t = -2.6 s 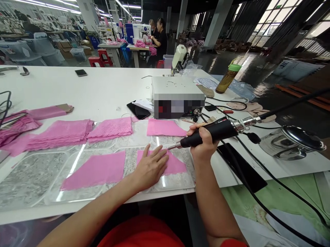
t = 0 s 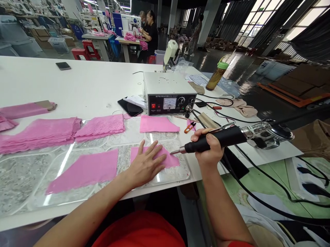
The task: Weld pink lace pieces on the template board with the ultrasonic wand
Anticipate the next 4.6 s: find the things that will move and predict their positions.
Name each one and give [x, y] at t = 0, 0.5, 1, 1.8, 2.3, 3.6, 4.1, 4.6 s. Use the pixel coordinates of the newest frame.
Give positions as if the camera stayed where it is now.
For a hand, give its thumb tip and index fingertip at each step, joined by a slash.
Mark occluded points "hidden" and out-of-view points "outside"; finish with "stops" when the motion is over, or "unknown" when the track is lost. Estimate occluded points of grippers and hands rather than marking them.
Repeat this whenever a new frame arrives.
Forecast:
black ultrasonic welding wand: [219, 139] [233, 141] [230, 144] [195, 163] [181, 170] stops
pink layered lace panel: [156, 158] [156, 158] [156, 158] [153, 158] [120, 159] [90, 175] [72, 148] [45, 139]
pink layered lace panel: [87, 171] [87, 171] [87, 171] [87, 171] [87, 171] [83, 181] [63, 153] [36, 142]
left hand: [164, 165]/[166, 156] [165, 168]/[169, 160] [165, 170]/[169, 161] [177, 166]/[178, 168] [89, 152]/[93, 152] [54, 201]/[61, 189] [22, 147]/[30, 150] [5, 144]/[14, 145]
right hand: [208, 136]/[204, 135] [221, 138]/[216, 137] [218, 140]/[214, 139] unknown

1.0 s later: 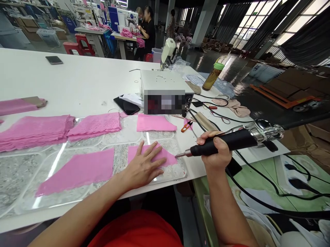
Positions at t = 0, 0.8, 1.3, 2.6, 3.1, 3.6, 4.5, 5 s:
black ultrasonic welding wand: [227, 143] [192, 162] [179, 169] stops
pink layered lace panel: [152, 156] [150, 157] [117, 158] [86, 175] [65, 147] [35, 138] hidden hidden
pink layered lace panel: [80, 171] [80, 171] [80, 171] [76, 182] [52, 154] [24, 141] hidden hidden
sheer pink lace piece: hidden hidden hidden hidden hidden hidden [75, 133] [60, 170]
left hand: [162, 169]/[166, 160] [174, 165]/[175, 167] [83, 152]/[87, 152] [44, 204]/[52, 191] [7, 147]/[16, 151] outside [76, 127]/[77, 125] [37, 174]/[47, 176]

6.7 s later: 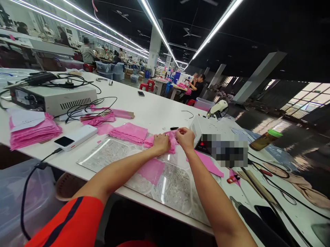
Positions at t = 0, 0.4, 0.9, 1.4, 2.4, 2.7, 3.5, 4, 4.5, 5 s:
sheer pink lace piece: [171, 140] [198, 173] [207, 185] [214, 186] [214, 186] [214, 186] [214, 186] hidden hidden hidden
pink fabric piece: hidden hidden hidden hidden [203, 157] [204, 157] [197, 182] [200, 184] stops
left hand: [172, 142]/[168, 139] [179, 177]/[179, 177] [157, 178]/[165, 168] [180, 166]/[181, 163] [199, 159]/[196, 157] [198, 156]/[197, 155] [191, 189]/[187, 191] [191, 189]/[187, 194] [189, 187]/[186, 194] [191, 187]/[190, 192]
right hand: [178, 132]/[176, 131] [210, 180]/[211, 187] [216, 187]/[217, 188] [216, 173]/[212, 171] [207, 161]/[202, 164] [209, 163]/[205, 161] [212, 195]/[206, 195] [217, 199]/[213, 197] [218, 199]/[214, 197] [216, 187]/[212, 188]

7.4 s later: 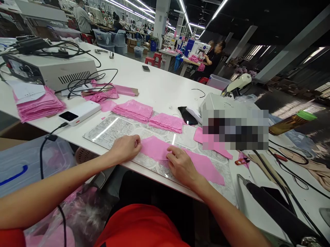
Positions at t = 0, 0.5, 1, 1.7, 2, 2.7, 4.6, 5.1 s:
black ultrasonic welding wand: [276, 213] [276, 213] [276, 213] [276, 213] [276, 213] [276, 213] hidden [309, 219]
pink fabric piece: [203, 166] [203, 166] [203, 166] [196, 163] stops
left hand: [139, 145]/[138, 146] [144, 154]/[152, 149] [138, 150]/[148, 146] [179, 167]/[189, 162] [179, 169]/[188, 162] [179, 170]/[192, 164] [207, 173]/[215, 171] [216, 175]/[223, 174]
right hand: [171, 159]/[166, 160] [176, 161]/[170, 157] [173, 172]/[165, 168] [217, 176]/[212, 169] [220, 177]/[215, 170] [233, 186]/[220, 172] unknown

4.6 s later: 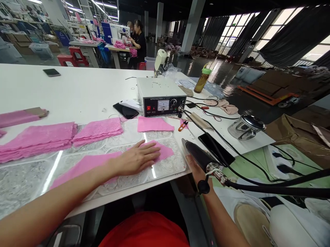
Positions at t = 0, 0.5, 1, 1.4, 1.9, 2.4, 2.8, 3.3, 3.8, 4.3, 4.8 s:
black ultrasonic welding wand: hidden [218, 150] [225, 142] [221, 143] [220, 142] [226, 144] [204, 147] [175, 157] [170, 157] [173, 160] [157, 166]
left hand: [153, 163]/[161, 154] [163, 157]/[170, 151] [164, 158]/[170, 151] [164, 159]/[170, 152] [164, 158]/[170, 152] [163, 156]/[170, 149] [122, 172]/[141, 166] [121, 179]/[137, 173] [122, 180]/[137, 174] [113, 176]/[130, 167] [94, 197]/[109, 183]

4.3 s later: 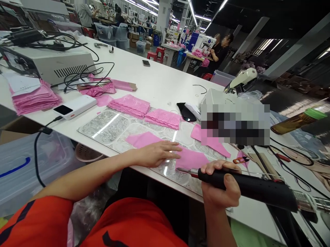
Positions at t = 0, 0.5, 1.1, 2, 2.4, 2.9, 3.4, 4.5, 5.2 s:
black ultrasonic welding wand: [247, 188] [227, 181] [221, 176] [218, 173] [214, 165] [178, 140] [156, 130] [150, 127] [148, 126]
left hand: [166, 157]/[180, 159] [148, 162]/[159, 159] [147, 162]/[157, 159] [142, 156]/[156, 156] [124, 140]/[138, 140] [117, 136]/[134, 139] [118, 138]/[135, 139] [121, 139]/[136, 138] [122, 138]/[135, 137]
right hand: [225, 175]/[225, 167] [209, 172]/[209, 162] [204, 168]/[204, 159] [199, 164]/[199, 160] [196, 159]/[197, 150] [164, 136]/[168, 128] [144, 126]/[148, 120] [138, 125]/[142, 119] [136, 125]/[140, 123]

